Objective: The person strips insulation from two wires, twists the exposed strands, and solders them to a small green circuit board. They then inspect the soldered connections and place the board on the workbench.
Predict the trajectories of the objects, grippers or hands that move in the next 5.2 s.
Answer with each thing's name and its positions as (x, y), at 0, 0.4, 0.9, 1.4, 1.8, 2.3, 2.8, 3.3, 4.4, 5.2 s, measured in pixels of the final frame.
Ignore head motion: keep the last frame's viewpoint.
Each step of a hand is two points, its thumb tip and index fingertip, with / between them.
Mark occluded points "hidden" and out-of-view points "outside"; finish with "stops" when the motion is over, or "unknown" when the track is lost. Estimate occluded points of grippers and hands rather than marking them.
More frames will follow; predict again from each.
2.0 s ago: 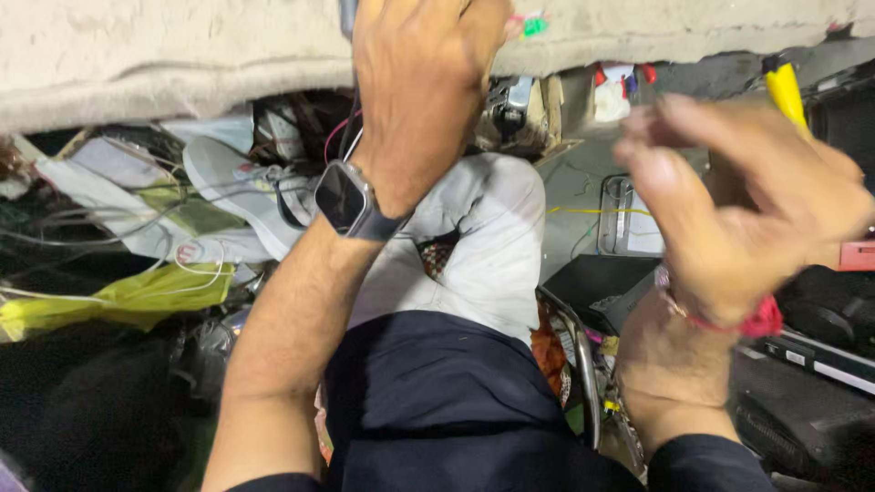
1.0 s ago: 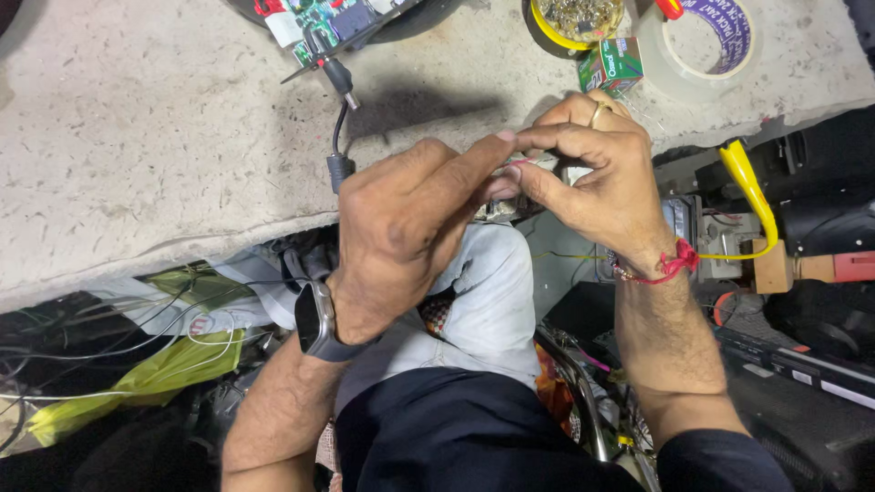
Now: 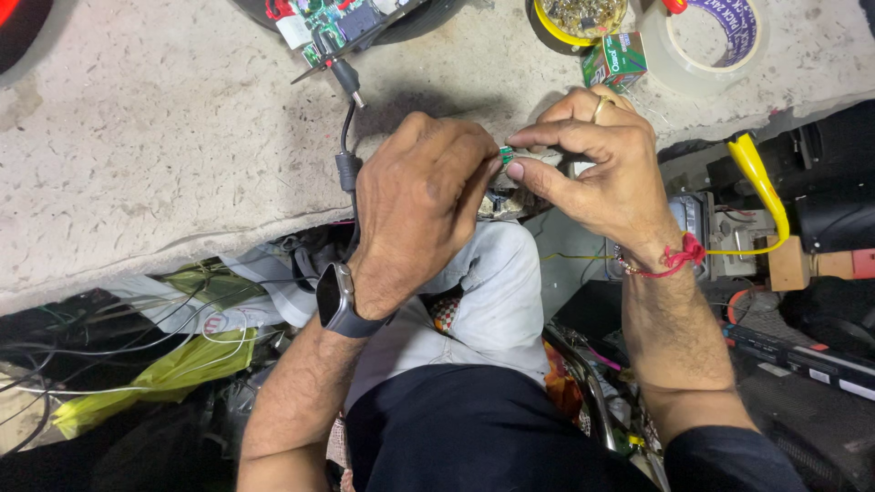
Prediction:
small green circuit board: (506, 154) (509, 155) (510, 154) (510, 151) (507, 153) (488, 153) (489, 155) (492, 156) (521, 154) hidden
yellow soldering iron: (748, 159) (748, 159) (748, 159) (748, 159) (748, 159) (748, 159) (748, 159) (751, 172) (696, 268) (692, 266)
left hand: (495, 166)/(488, 151) (497, 168)/(490, 154) (499, 172)/(494, 151) (496, 166)/(496, 148) (490, 170)/(491, 155) (471, 170)/(472, 164) (471, 173)/(469, 166) (476, 175)/(474, 163) (506, 168)/(516, 142) (507, 167)/(519, 142)
right hand: (512, 170)/(516, 139) (512, 171)/(518, 140) (514, 170)/(520, 139) (515, 166)/(519, 135) (513, 166)/(518, 135) (492, 170)/(493, 145) (656, 187)/(622, 187) (768, 155)/(745, 141) (672, 253)/(718, 236) (670, 252)/(714, 229)

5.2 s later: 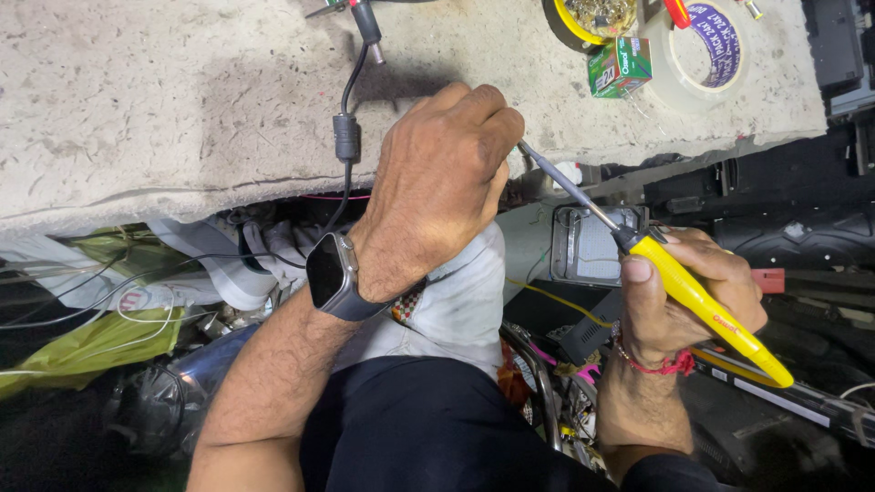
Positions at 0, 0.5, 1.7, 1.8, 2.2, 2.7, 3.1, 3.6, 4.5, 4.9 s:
red and white wire pair: (331, 198) (330, 197) (350, 194) (350, 193) (340, 197) (330, 203) (327, 205) hidden hidden hidden
yellow soldering iron: (670, 272) (670, 270) (752, 215) (754, 207) (774, 205) (777, 252) (747, 249) (606, 151) (755, 229) (739, 249)
left hand: (496, 158)/(512, 134) (494, 159)/(513, 132) (497, 163)/(505, 138) (496, 165)/(503, 139) (496, 159)/(499, 140) (494, 157)/(488, 144) (491, 161)/(485, 147) (491, 152)/(484, 139) stops
right hand: (639, 258)/(677, 240) (641, 260)/(677, 244) (692, 193)/(709, 201) (698, 184)/(711, 195) (738, 188)/(740, 198) (760, 233)/(759, 229) (736, 252)/(755, 229) (505, 154)/(586, 123) (710, 223)/(769, 211) (731, 251)/(721, 226)

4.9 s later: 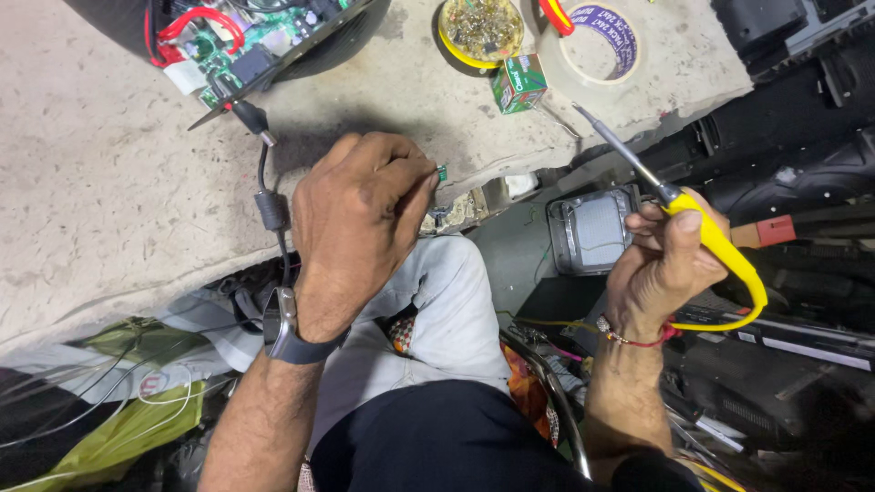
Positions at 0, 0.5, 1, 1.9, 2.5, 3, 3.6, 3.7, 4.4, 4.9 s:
yellow soldering iron: (694, 219) (724, 242) (723, 240) (722, 235) (709, 250) (641, 246) (628, 239) stops
left hand: (432, 177)/(428, 168) (426, 183)/(423, 171) (427, 184)/(422, 175) (426, 185)/(421, 176) (440, 180)/(432, 171) (449, 180)/(436, 171) stops
right hand: (696, 220)/(685, 196) (722, 231)/(693, 230) (720, 229)/(697, 224) (721, 223)/(697, 226) (708, 249)/(700, 234) (629, 247)/(665, 214) (610, 242)/(642, 217) stops

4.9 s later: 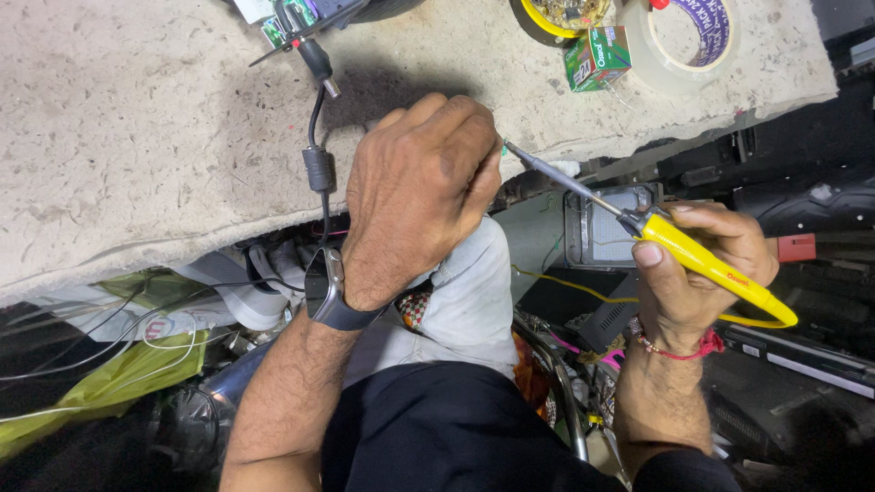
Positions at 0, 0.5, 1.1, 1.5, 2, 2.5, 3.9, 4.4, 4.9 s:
small green circuit board: (503, 149) (503, 148) (502, 148) (479, 150) (483, 146) (502, 147) (524, 225) (521, 232) (516, 237)
yellow soldering iron: (678, 243) (686, 246) (696, 248) (823, 296) (757, 187) (722, 184) stops
left hand: (499, 160)/(485, 145) (496, 158)/(483, 148) (494, 159)/(480, 148) (470, 159)/(458, 151) (472, 152)/(460, 149) (486, 156)/(482, 142) (503, 232)/(504, 236) (501, 235)/(499, 233) (507, 243)/(502, 236)
right hand: (650, 244)/(681, 219) (658, 248)/(695, 220) (671, 250)/(709, 217) (852, 298)/(835, 297) (761, 168)/(754, 175) (595, 181)/(594, 179) (548, 226)/(561, 203) (562, 222)/(554, 207) (532, 231)/(525, 228)

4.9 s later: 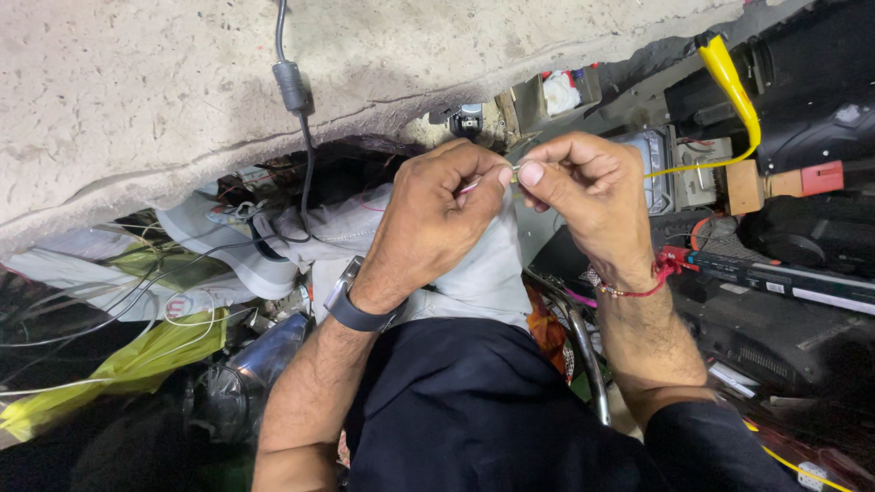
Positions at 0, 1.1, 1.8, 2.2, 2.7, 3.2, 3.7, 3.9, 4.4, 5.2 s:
small green circuit board: (515, 172) (598, 9) outside outside hidden hidden outside (470, 5) (412, 10) (412, 10)
red and white wire pair: (468, 187) (474, 106) (353, 59) (285, 79) outside (542, 13) (377, 47) (336, 57) (259, 63) (178, 76)
left hand: (505, 177)/(501, 171) (156, 220)/(182, 229) (147, 159)/(148, 154) (48, 167)/(63, 136) (334, 98)/(323, 76) (269, 59)/outside (218, 94)/(215, 62) (169, 95)/(168, 79) (114, 96)/(107, 65) outside/(19, 59)
right hand: (532, 166)/(526, 165) outside/(638, 1) outside outside outside outside outside (494, 11)/outside (461, 29)/outside (506, 20)/outside

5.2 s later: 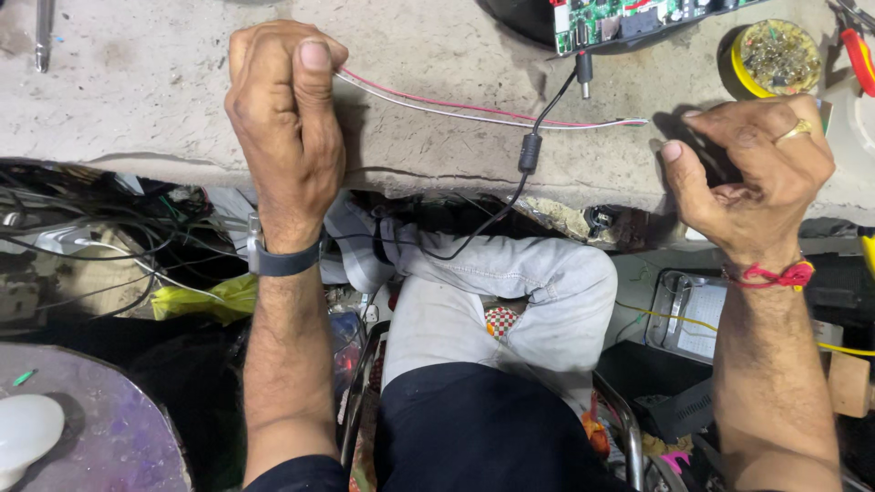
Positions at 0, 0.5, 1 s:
left hand: (323, 46)/(338, 63) (272, 57)/(301, 87) (258, 73)/(295, 92)
right hand: (680, 149)/(693, 131) (688, 129)/(706, 146) (716, 129)/(727, 134)

